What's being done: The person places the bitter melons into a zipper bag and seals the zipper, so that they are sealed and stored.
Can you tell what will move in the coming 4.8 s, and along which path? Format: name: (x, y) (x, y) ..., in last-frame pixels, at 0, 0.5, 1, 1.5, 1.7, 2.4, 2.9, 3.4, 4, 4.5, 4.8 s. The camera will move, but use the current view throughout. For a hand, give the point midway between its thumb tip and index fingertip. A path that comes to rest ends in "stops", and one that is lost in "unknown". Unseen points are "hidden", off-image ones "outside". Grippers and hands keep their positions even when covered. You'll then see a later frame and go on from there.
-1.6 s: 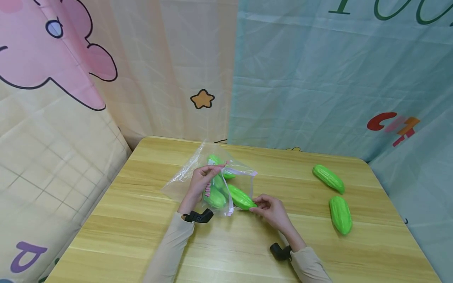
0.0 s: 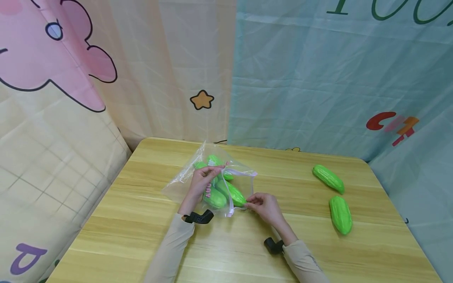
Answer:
green bitter melon: (340, 215) (340, 215) (340, 215) (340, 215) (340, 215) (339, 211) (339, 212) (335, 213) (326, 210) (312, 204) (304, 200)
right hand: (245, 205) (245, 207) (262, 203) (302, 195) (317, 195) (334, 202) (338, 209) (336, 212) (327, 212) (313, 205) (304, 203)

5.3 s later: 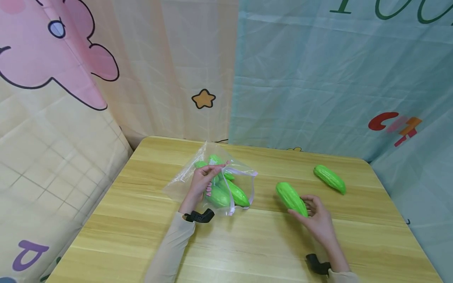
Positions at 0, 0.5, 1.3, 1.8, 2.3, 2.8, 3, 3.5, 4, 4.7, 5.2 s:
green bitter melon: (292, 200) (282, 201) (272, 204) (268, 204) (265, 204) (262, 202) (261, 202) (259, 201) (257, 200) stops
right hand: (295, 206) (286, 209) (277, 212) (273, 211) (270, 210) (267, 209) (266, 209) (264, 208) (264, 204) (265, 207) (263, 209)

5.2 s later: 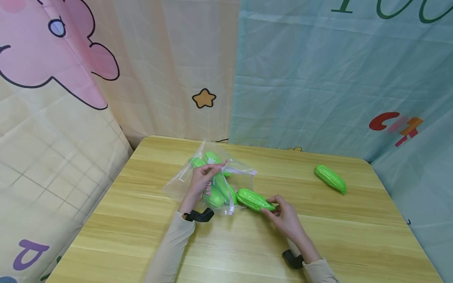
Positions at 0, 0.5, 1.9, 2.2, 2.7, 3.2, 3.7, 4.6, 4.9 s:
green bitter melon: (255, 200) (254, 198) (247, 196) (245, 195) (242, 192) stops
right hand: (264, 209) (262, 207) (258, 209) (256, 208) (254, 205) (253, 205) (253, 207) (269, 201) (285, 191)

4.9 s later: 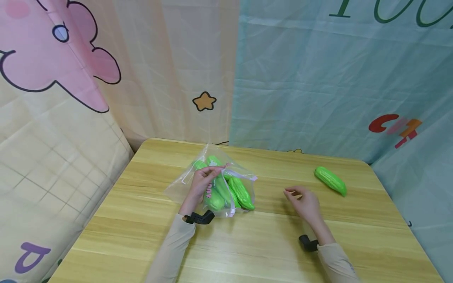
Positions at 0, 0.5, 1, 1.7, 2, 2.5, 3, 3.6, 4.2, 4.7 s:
green bitter melon: (331, 181) (331, 181) (328, 180) (329, 179) (329, 180) (323, 183) (312, 186) (296, 192) (283, 197) (279, 203)
right hand: (285, 192) (309, 179) (323, 178) (329, 181) (329, 183) (324, 186) (314, 189) (300, 194) (289, 204) (287, 207)

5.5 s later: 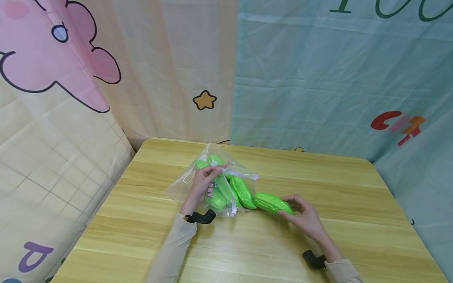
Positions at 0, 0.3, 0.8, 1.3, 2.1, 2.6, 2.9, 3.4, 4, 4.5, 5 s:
green bitter melon: (273, 204) (271, 204) (269, 202) (269, 202) (267, 200) (258, 197) (254, 195) (248, 192) (243, 190) (239, 187) (237, 185)
right hand: (280, 208) (279, 208) (277, 207) (276, 206) (275, 205) (269, 203) (265, 203) (258, 201) (251, 199) (247, 197) (244, 196)

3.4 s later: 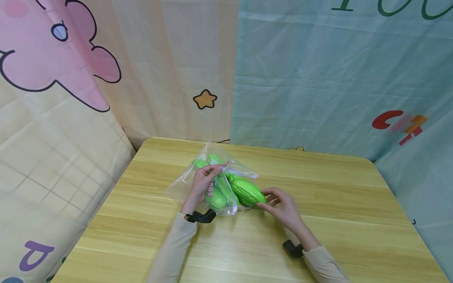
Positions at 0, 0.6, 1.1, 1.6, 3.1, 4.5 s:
green bitter melon: (248, 192) (243, 189) (239, 186) stops
right hand: (258, 200) (251, 199) (247, 197) (244, 196) (242, 196) (237, 208)

